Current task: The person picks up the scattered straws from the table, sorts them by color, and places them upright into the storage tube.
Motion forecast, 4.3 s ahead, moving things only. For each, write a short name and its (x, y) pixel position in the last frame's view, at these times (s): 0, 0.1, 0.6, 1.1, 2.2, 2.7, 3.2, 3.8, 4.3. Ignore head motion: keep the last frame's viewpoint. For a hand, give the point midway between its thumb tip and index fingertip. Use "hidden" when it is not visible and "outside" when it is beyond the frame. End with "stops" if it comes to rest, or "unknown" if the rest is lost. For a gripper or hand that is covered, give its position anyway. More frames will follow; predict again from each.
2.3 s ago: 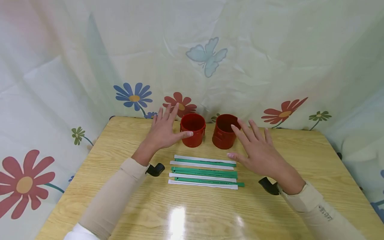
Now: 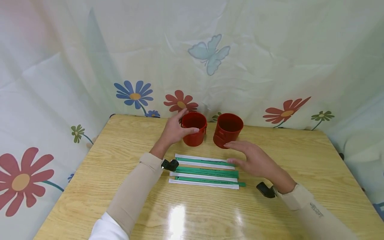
white paper-wrapped straw: (205, 158) (205, 158) (205, 158) (205, 158) (206, 160) (211, 160) (211, 149) (211, 134) (209, 122)
right hand: (234, 154) (235, 154) (235, 155) (233, 160) (235, 165) (237, 165) (233, 161) (227, 153) (222, 142)

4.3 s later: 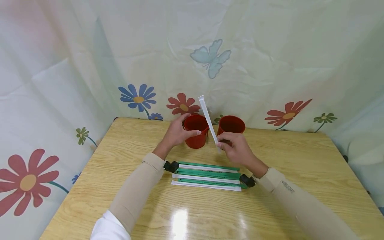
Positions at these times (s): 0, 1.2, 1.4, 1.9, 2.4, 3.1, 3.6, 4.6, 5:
white paper-wrapped straw: (211, 125) (206, 102) (205, 99) (203, 95) (199, 95) (191, 101) (191, 114) stops
right hand: (224, 144) (215, 125) (214, 123) (210, 119) (207, 117) (205, 122) (207, 123) (217, 141) (223, 155)

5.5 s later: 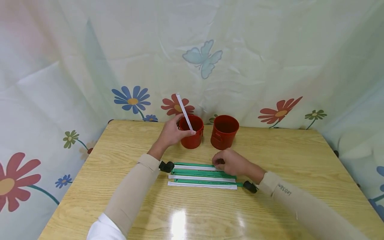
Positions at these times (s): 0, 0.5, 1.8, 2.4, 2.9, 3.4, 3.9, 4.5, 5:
white paper-wrapped straw: (202, 168) (202, 168) (205, 161) (201, 139) (198, 126) (194, 110) (191, 97) (187, 98) (185, 113)
right hand: (222, 167) (222, 170) (231, 165) (221, 153) (215, 142) (209, 129) (204, 117) (201, 116) (205, 124)

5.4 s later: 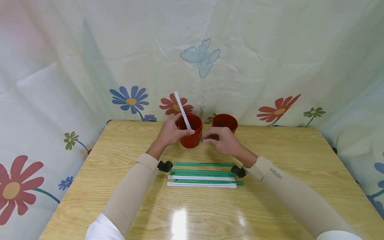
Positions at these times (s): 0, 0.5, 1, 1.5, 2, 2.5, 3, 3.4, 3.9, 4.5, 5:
white paper-wrapped straw: (201, 178) (201, 178) (201, 178) (201, 178) (201, 179) (200, 172) (196, 152) (194, 137) (195, 120) (194, 104) (192, 96)
right hand: (212, 140) (223, 165) (227, 179) (232, 180) (234, 180) (228, 176) (221, 164) (217, 156) (212, 142) (208, 127) (205, 119)

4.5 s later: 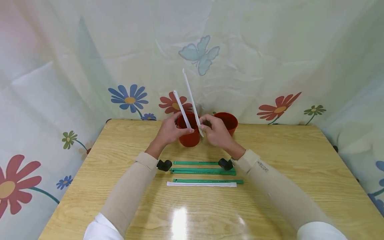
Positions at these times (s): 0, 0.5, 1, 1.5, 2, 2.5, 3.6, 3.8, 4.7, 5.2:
white paper-wrapped straw: (193, 103) (191, 94) (188, 88) (185, 106) (184, 110) stops
white paper-wrapped straw: (202, 184) (202, 184) (202, 184) (202, 184) (202, 184) (202, 184) (202, 184) (202, 187) (202, 175) (205, 158)
right hand: (207, 126) (204, 117) (201, 111) (200, 112) (208, 124) (216, 147) (225, 187) (226, 187) (228, 180) (224, 171)

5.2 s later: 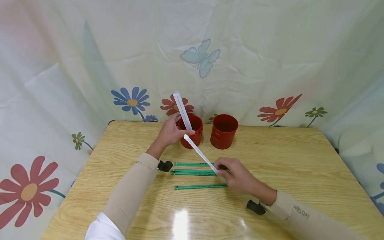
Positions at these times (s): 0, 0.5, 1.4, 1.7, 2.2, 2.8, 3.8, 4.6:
white paper-wrapped straw: (206, 159) (206, 145) (202, 120) (201, 112) (198, 100) (192, 95) (185, 112) (185, 112)
right hand: (224, 172) (220, 162) (212, 140) (210, 132) (208, 121) (202, 115) (218, 149) (224, 184)

